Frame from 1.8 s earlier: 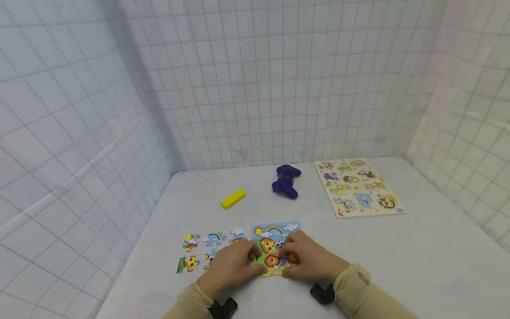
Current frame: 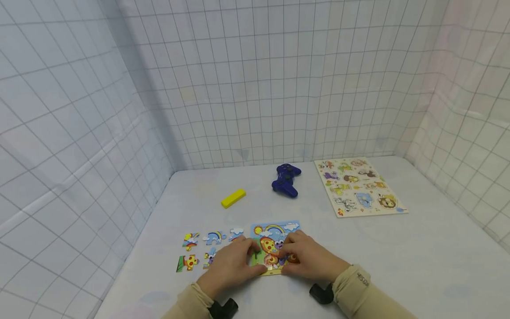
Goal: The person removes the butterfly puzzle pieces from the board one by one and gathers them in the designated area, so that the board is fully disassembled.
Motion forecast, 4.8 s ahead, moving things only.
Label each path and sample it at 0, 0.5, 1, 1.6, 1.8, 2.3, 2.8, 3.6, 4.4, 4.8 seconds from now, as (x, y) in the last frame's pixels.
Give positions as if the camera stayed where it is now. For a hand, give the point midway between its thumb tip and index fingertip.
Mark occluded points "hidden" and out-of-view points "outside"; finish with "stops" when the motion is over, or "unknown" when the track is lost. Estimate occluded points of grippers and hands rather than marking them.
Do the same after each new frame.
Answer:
green corner puzzle piece with red arc: (260, 261) (260, 261) (261, 262) (261, 261) (252, 265) (179, 286) (180, 290) hidden (182, 288) (182, 288)
left hand: (256, 260) (255, 260) (254, 256) (249, 250) (236, 255) (169, 276) (171, 281) (207, 264) (266, 260) (264, 260)
right hand: (270, 266) (272, 267) (272, 266) (272, 266) (271, 267) (271, 267) (272, 267) (271, 266) (273, 261) (281, 254)

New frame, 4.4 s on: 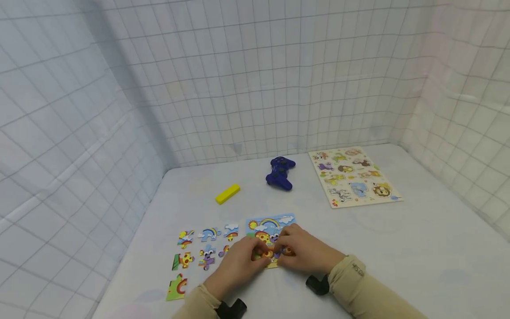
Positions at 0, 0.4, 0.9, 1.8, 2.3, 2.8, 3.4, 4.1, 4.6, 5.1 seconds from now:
puzzle piece with purple butterfly body: (273, 257) (273, 257) (273, 257) (274, 256) (275, 254) (272, 253) (232, 260) (208, 281) stops
left hand: (261, 256) (259, 256) (258, 256) (259, 251) (260, 251) (257, 251) (215, 261) (190, 280) (189, 282) (224, 263)
right hand: (269, 256) (277, 249) (275, 258) stops

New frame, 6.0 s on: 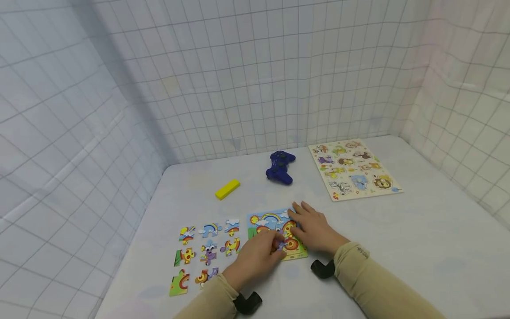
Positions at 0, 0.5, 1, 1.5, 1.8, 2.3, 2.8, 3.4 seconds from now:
corner puzzle piece with orange wing: (295, 247) (295, 247) (295, 247) (295, 246) (294, 246) (294, 245) (264, 238) hidden
left hand: (276, 245) (277, 244) (278, 243) (278, 242) (279, 241) (280, 240) (251, 236) unknown

